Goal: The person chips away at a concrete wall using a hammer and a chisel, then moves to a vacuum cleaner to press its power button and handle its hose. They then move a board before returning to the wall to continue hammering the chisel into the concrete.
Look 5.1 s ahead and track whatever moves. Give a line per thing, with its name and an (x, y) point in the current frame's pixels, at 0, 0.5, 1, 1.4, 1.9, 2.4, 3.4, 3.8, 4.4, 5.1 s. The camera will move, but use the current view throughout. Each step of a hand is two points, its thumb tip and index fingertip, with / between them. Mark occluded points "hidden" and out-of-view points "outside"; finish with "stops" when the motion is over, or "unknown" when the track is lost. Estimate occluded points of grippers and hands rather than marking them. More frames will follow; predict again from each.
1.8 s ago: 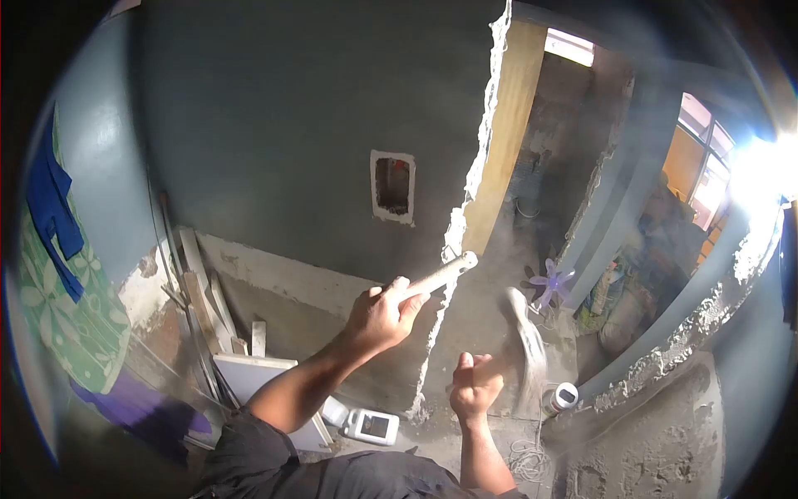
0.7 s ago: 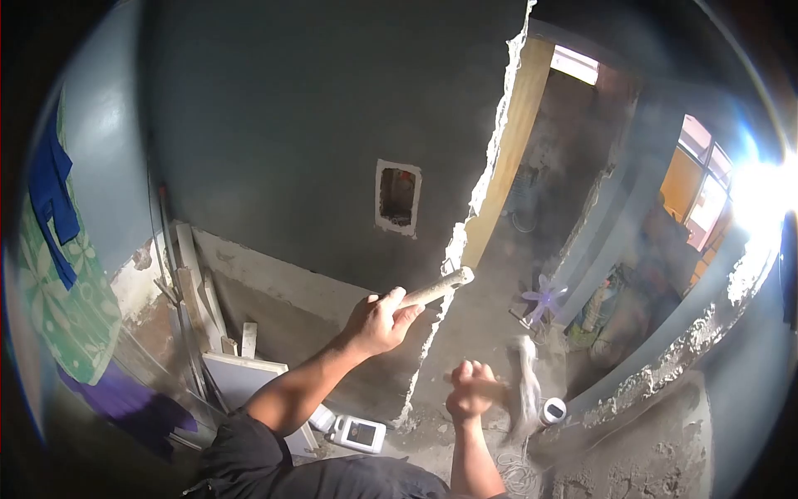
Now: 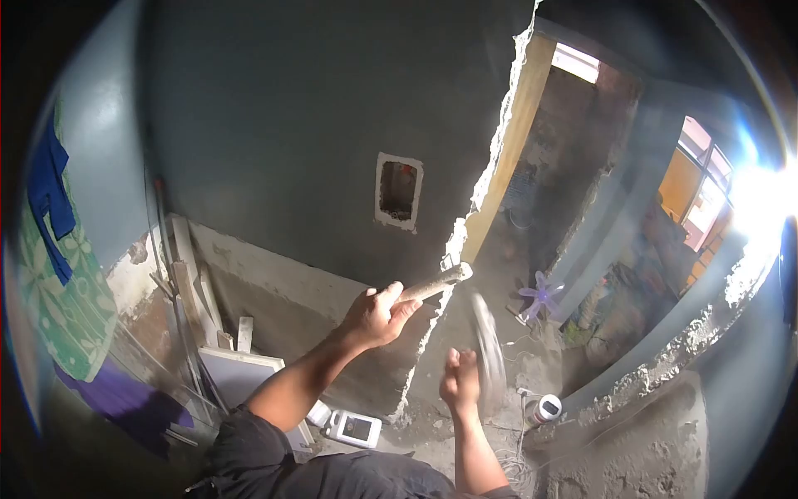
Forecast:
claw hammer with wooden handle: (480, 359) (480, 357) (479, 377) (472, 357) (475, 361) (493, 396) (498, 339) (517, 352) (507, 335) (530, 375)
chisel with pale stick handle: (429, 287) (433, 287) (432, 286) (429, 286) (432, 284) (465, 318) (455, 285) (455, 285) (456, 281) (449, 294)
left hand: (418, 301)/(397, 304) (421, 302)/(400, 304) (422, 299)/(401, 302) (422, 295)/(398, 298) (425, 295)/(403, 298) (448, 323)/(437, 317) (447, 305)/(433, 306) (447, 303)/(431, 308) (449, 299)/(425, 305) (437, 312)/(417, 310)
right hand: (451, 358)/(453, 360) (454, 356)/(456, 372) (447, 370)/(447, 380) (452, 358)/(461, 343) (458, 358)/(457, 355) (466, 378)/(468, 388) (495, 360)/(468, 362) (496, 367)/(480, 356) (494, 359)/(475, 357) (517, 401)/(491, 382)

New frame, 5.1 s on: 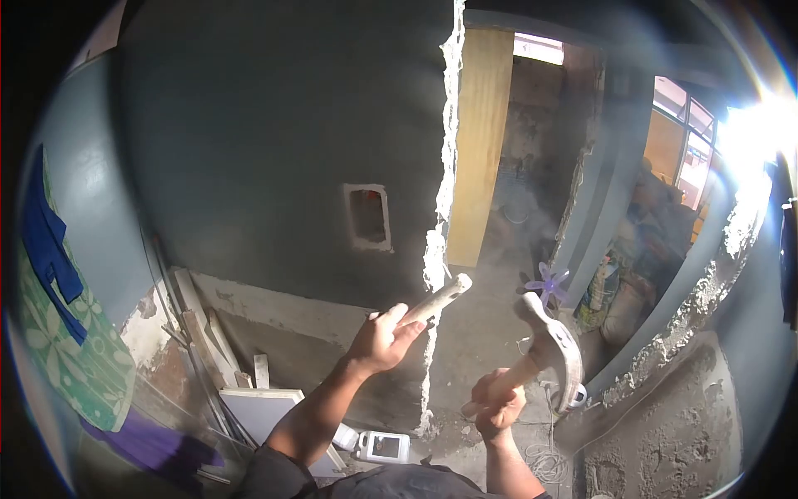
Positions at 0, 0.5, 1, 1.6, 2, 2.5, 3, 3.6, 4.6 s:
claw hammer with wooden handle: (524, 369) (556, 373) (513, 320) (540, 306) (510, 317) (534, 383) (529, 373) (474, 332) (489, 334)
chisel with pale stick handle: (431, 304) (434, 284) (440, 279) (440, 273) (433, 283) (449, 287) (431, 281) (426, 284) (430, 278)
left hand: (421, 322)/(404, 324) (427, 304)/(413, 310) (437, 298)/(421, 307) (437, 294)/(421, 308) (422, 293)/(434, 308) (445, 306)/(430, 319) (426, 298)/(425, 317) stops
right hand: (512, 396)/(488, 381) (546, 385)/(512, 366) (499, 344)/(484, 350) (534, 329)/(517, 343) (513, 340)/(504, 355) (520, 406)/(521, 411) (481, 378)/(491, 370) (458, 355)/(460, 352) (467, 356)/(465, 356)

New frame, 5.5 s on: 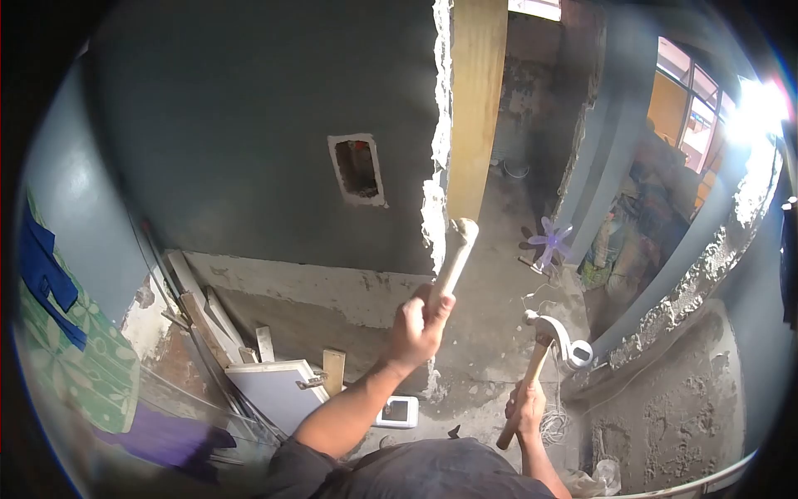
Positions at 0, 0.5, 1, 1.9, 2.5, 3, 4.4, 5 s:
claw hammer with wooden handle: (536, 364) (536, 327) (536, 312) (492, 302) (514, 311) (522, 311) (554, 428) (558, 325)
chisel with pale stick handle: (448, 272) (432, 248) (432, 247) (432, 246) (436, 242) (433, 242) (432, 245) (478, 291)
left hand: (447, 299)/(443, 303) (428, 271)/(432, 290) (429, 270)/(432, 286) (430, 274)/(427, 291) (433, 274)/(435, 275) (428, 283)/(424, 262) (445, 251)/(436, 269) (475, 312)/(465, 285)
right hand: (533, 381)/(519, 390) (531, 351)/(513, 354) (522, 349)/(504, 332) (474, 328)/(478, 326) (493, 344)/(486, 332) (503, 346)/(494, 334) (554, 434)/(549, 446) (556, 341)/(553, 354)

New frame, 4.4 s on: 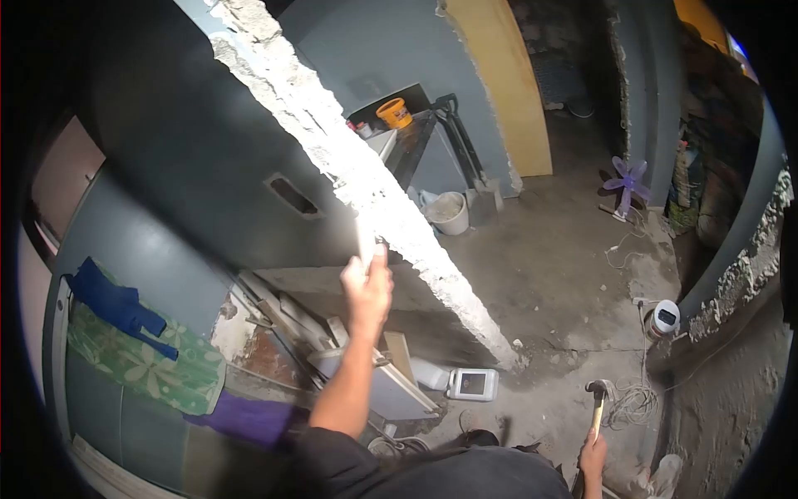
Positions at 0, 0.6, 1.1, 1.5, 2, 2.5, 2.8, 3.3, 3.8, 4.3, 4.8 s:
claw hammer with wooden handle: (596, 422) (565, 308) (533, 279) (528, 195) (425, 20) outside (415, 63) (423, 35) (418, 20) (419, 18) (422, 71)
chisel with pale stick handle: (367, 243) (396, 287) (339, 226) (353, 165) (360, 164) stops
left hand: (381, 246)/(379, 265) (391, 310)/(380, 283) (333, 245)/(331, 242) (347, 177)/(351, 200) (359, 167)/(354, 199) (357, 174)/(351, 204) (354, 173)/(350, 203) (359, 167)/(351, 199) stops
right hand: (593, 430)/(588, 442) (558, 330)/(558, 345) (537, 294)/(543, 309) (544, 208)/(552, 221) (455, 36)/(466, 52) (437, 8)/(446, 30) (445, 74)/(465, 80) (446, 51)/(465, 64) (439, 35)/(456, 51) (434, 31)/(447, 51) (444, 93)/(459, 100)

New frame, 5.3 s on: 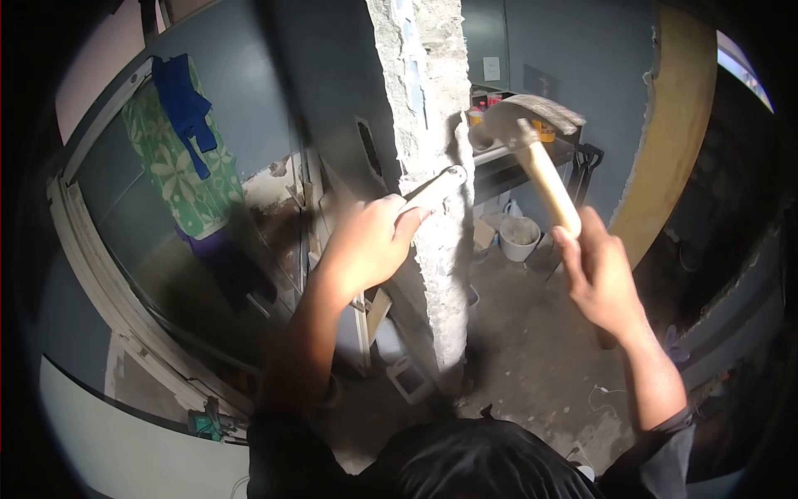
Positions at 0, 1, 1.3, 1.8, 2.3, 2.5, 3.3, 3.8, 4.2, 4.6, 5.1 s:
claw hammer with wooden handle: (551, 190) (587, 329) (515, 293) (538, 295) (545, 322) (522, 293) (519, 340) (572, 357) (572, 344) (560, 332) (564, 351)
chisel with pale stick handle: (428, 197) (462, 245) (470, 239) (467, 242) (466, 245) (465, 246) (455, 271) (448, 260) stops
left hand: (423, 213)/(402, 224) (454, 273)/(442, 245) (464, 268)/(447, 246) (460, 269)/(441, 250) (452, 274)/(445, 252) (458, 269)/(444, 258) (435, 300)/(434, 278) (435, 288)/(424, 265) stops
right hand: (560, 232)/(577, 241) (594, 343)/(548, 329) (519, 309)/(494, 322) (542, 313)/(503, 318) (544, 338)/(505, 327) (527, 307)/(491, 320) (508, 348)/(511, 360) (567, 371)/(530, 353) (565, 361)/(527, 337) (558, 344)/(520, 333) (559, 366)/(524, 343)

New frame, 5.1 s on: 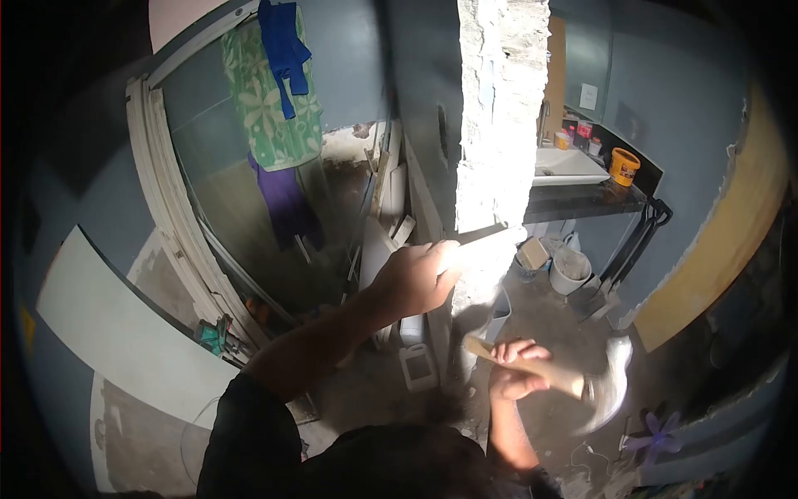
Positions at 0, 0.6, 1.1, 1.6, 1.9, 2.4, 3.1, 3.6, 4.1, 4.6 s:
claw hammer with wooden handle: (559, 377) (513, 308) (521, 309) (531, 319) (513, 303) (528, 318) (531, 385) (544, 387) (539, 387) (571, 340)
chisel with pale stick handle: (479, 249) (479, 248) (478, 250) (477, 248) (481, 252) (479, 249) (497, 246) (493, 251) (518, 333) (504, 240)
left hand: (458, 265)/(455, 250) (459, 265)/(455, 260) (460, 265)/(461, 263) (460, 267)/(461, 262) (460, 274)/(452, 269) (465, 271)/(468, 263) (493, 281)/(484, 277) (495, 278)/(489, 273) (503, 341)/(507, 321) (494, 263)/(485, 248)
right hand: (548, 389)/(525, 355) (503, 322)/(485, 323) (517, 319)/(491, 323) (526, 332)/(499, 329) (505, 314)/(478, 321) (524, 325)/(499, 332) (527, 391)/(512, 405) (538, 396)/(521, 410) (535, 390)/(520, 403) (570, 353)/(540, 353)

